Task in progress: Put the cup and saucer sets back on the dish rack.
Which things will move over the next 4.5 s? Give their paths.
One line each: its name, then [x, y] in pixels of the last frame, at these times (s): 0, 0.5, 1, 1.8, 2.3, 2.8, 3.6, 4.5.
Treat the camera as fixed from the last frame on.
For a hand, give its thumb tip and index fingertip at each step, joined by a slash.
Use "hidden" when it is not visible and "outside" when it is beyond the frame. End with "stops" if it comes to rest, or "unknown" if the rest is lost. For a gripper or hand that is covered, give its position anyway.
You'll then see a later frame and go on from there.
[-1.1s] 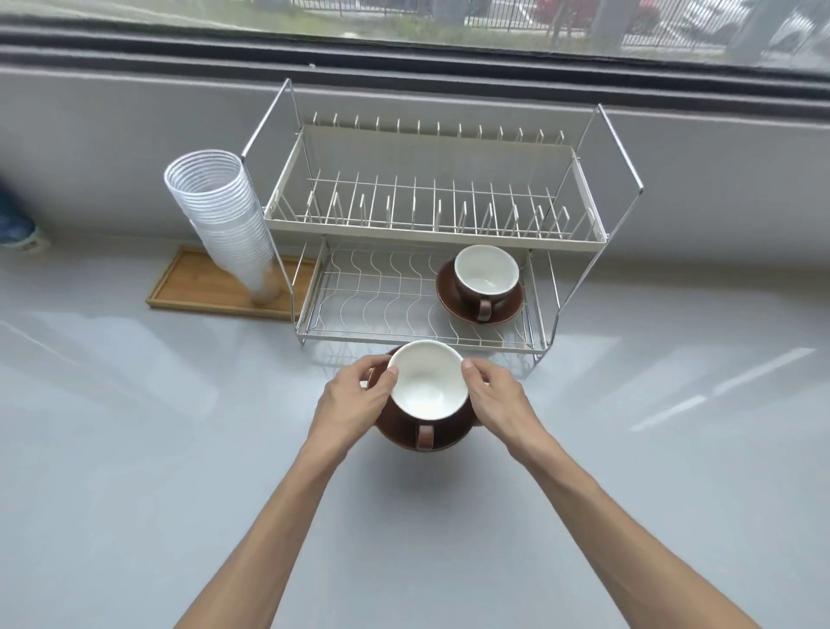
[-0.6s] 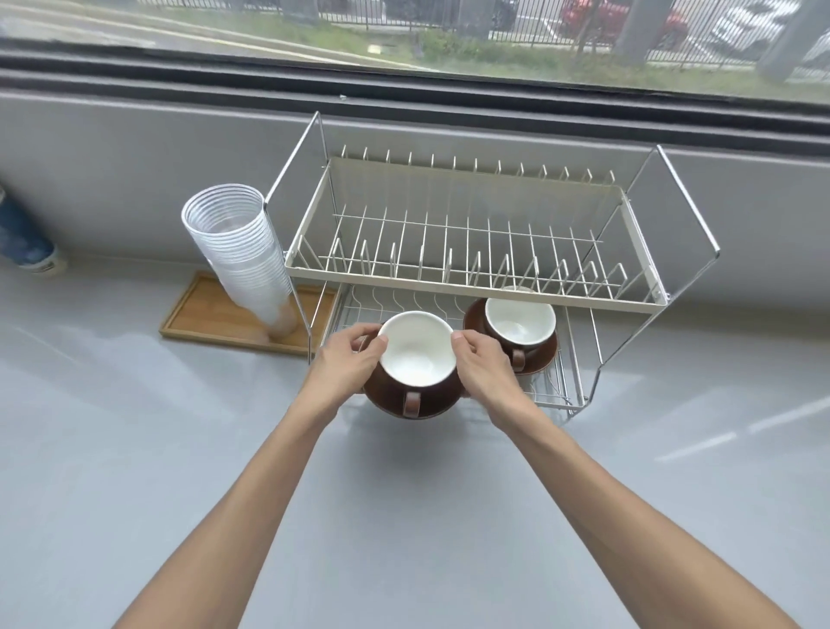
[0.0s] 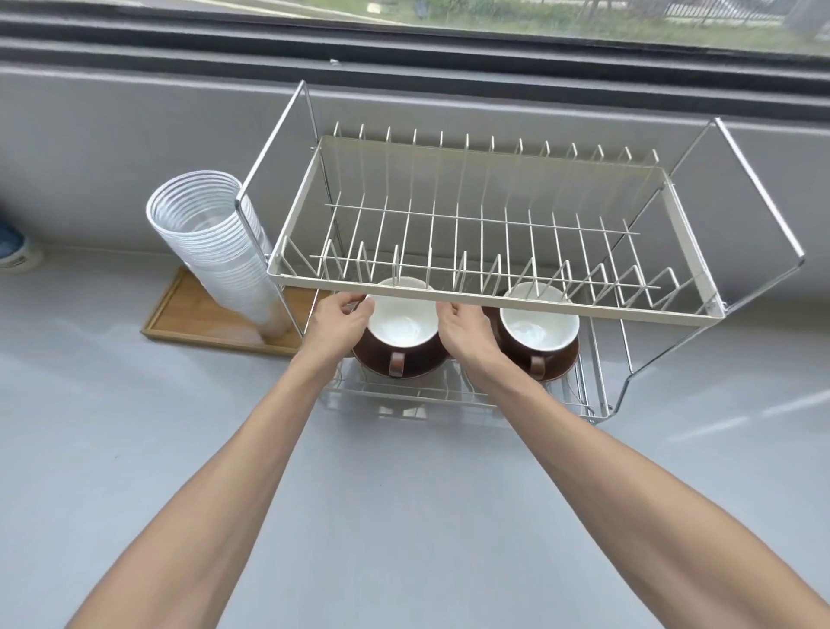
left hand: [368, 296]/[363, 295] [371, 300]/[364, 297] [378, 333]/[364, 314] [501, 350]/[486, 304] [517, 321]/[484, 305] [515, 327]/[484, 312] [464, 349]/[447, 325] [368, 315]/[361, 303]
right hand: [446, 299]/[447, 320] [445, 302]/[437, 324] [444, 326]/[437, 315] [539, 352]/[549, 317] [574, 320]/[581, 320] [578, 332]/[574, 318] [489, 332]/[496, 305] [444, 313]/[443, 302]

